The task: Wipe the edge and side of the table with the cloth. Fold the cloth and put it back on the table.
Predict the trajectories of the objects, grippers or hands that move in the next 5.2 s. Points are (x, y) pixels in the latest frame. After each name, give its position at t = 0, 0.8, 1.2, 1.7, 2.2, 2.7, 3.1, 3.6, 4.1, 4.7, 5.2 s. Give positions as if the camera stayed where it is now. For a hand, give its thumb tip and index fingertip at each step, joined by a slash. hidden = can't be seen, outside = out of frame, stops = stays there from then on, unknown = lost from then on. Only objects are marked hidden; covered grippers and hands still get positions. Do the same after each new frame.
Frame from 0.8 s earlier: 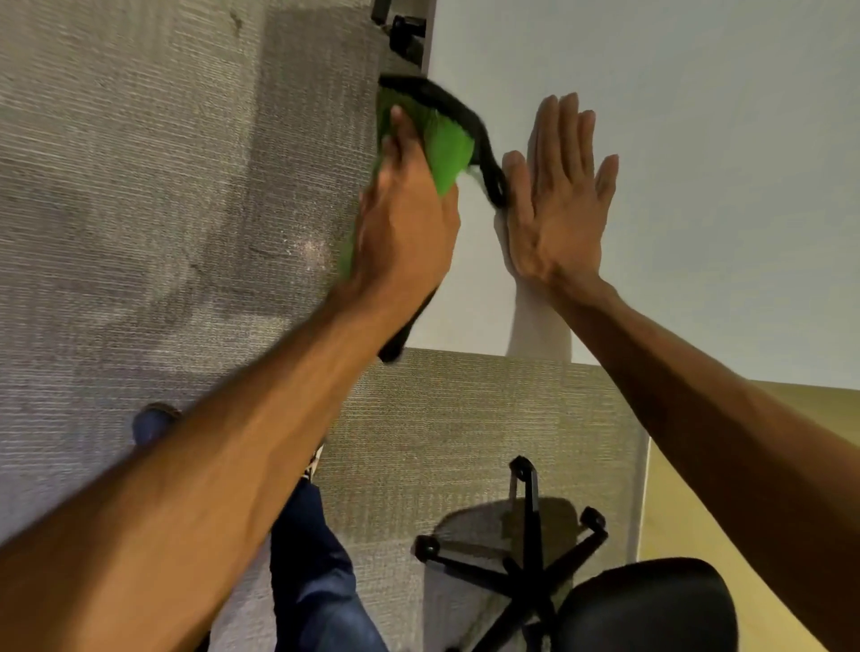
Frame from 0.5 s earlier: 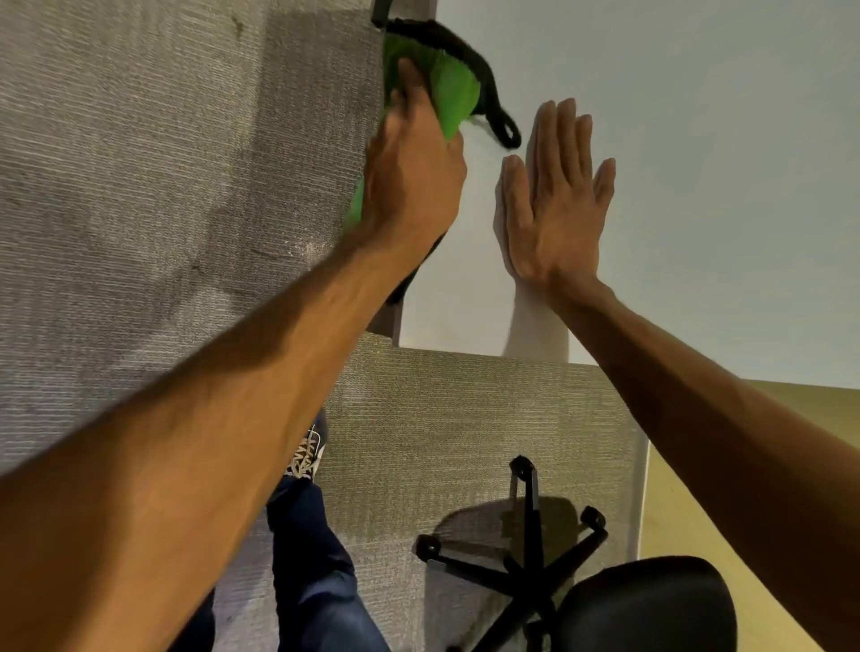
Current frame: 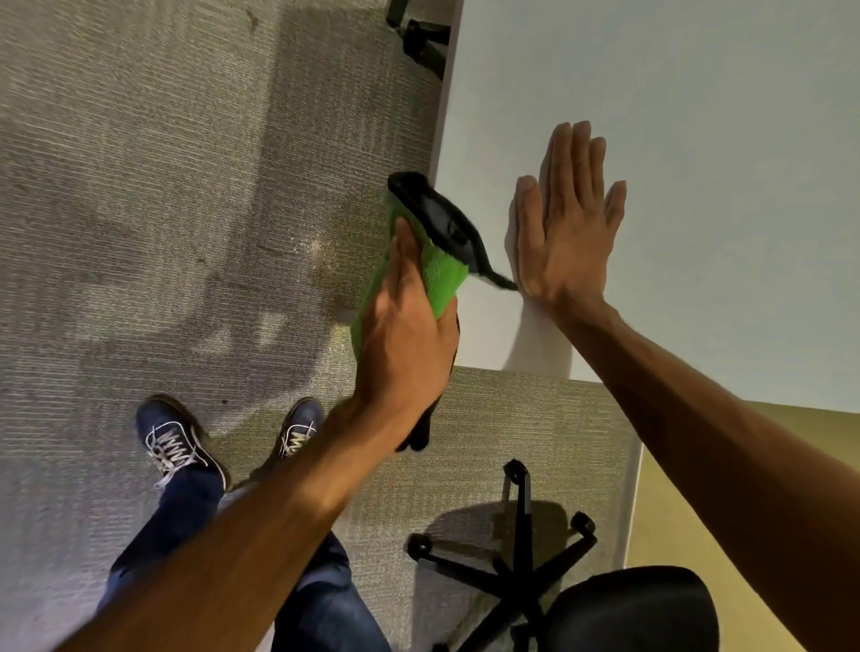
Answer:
green cloth with black trim: (414, 285) (425, 232) (396, 328) (421, 191) (395, 343) (434, 130) (420, 282) (386, 367) (374, 412) hidden hidden
left hand: (449, 288)/(398, 216) (449, 198)/(416, 184) (440, 349)/(391, 277) (461, 174)/(406, 121) (435, 383)/(385, 305) (452, 106)/(402, 51) (436, 295)/(394, 229) (400, 375)/(386, 349) (398, 469)/(389, 351) (544, 608)/(435, 329) unknown
right hand: (538, 182)/(577, 130) (539, 184)/(571, 135) (537, 187)/(568, 137) (540, 185)/(568, 134) (539, 185)/(571, 135) (547, 182)/(567, 133) (545, 200)/(573, 145) (547, 200)/(561, 145) (465, 308)/(491, 369) unknown

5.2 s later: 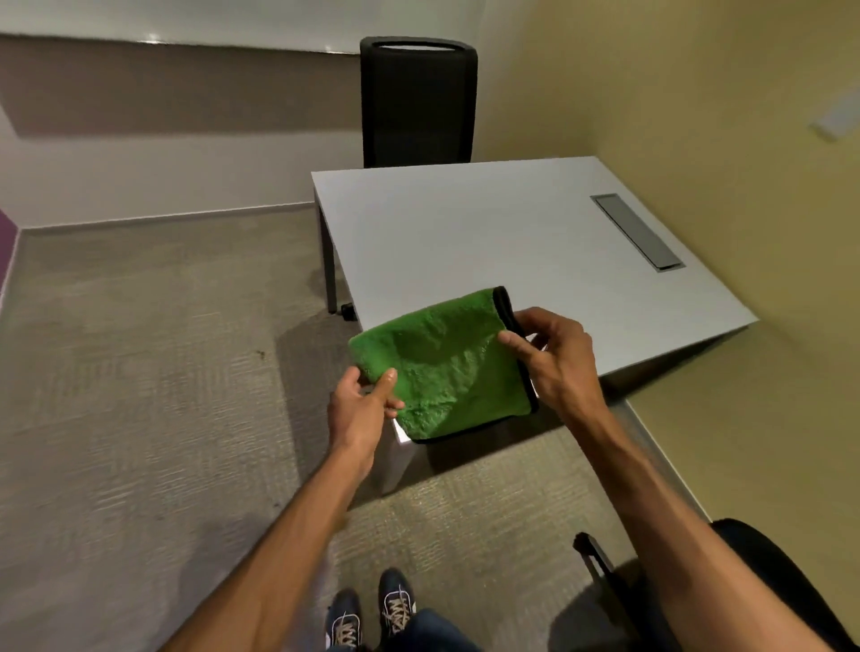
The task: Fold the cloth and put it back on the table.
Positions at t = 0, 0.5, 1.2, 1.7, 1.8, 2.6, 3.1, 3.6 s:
green cloth with black trim: (446, 366) (523, 389) (709, 340) (749, 295) (751, 286) (739, 274) (734, 280) (713, 287)
left hand: (390, 374)/(383, 374) (484, 359)/(468, 355) (677, 316)/(670, 304) (739, 278)/(730, 269) (740, 269)/(732, 261) (724, 262)/(711, 258) (717, 277)/(711, 275) (728, 317)/(705, 300)
right hand: (499, 332)/(497, 323) (590, 374)/(614, 367) (762, 340)/(784, 338) (773, 308)/(797, 294) (774, 302)/(794, 287) (769, 276)/(770, 259) (755, 273)/(746, 263) (737, 300)/(720, 281)

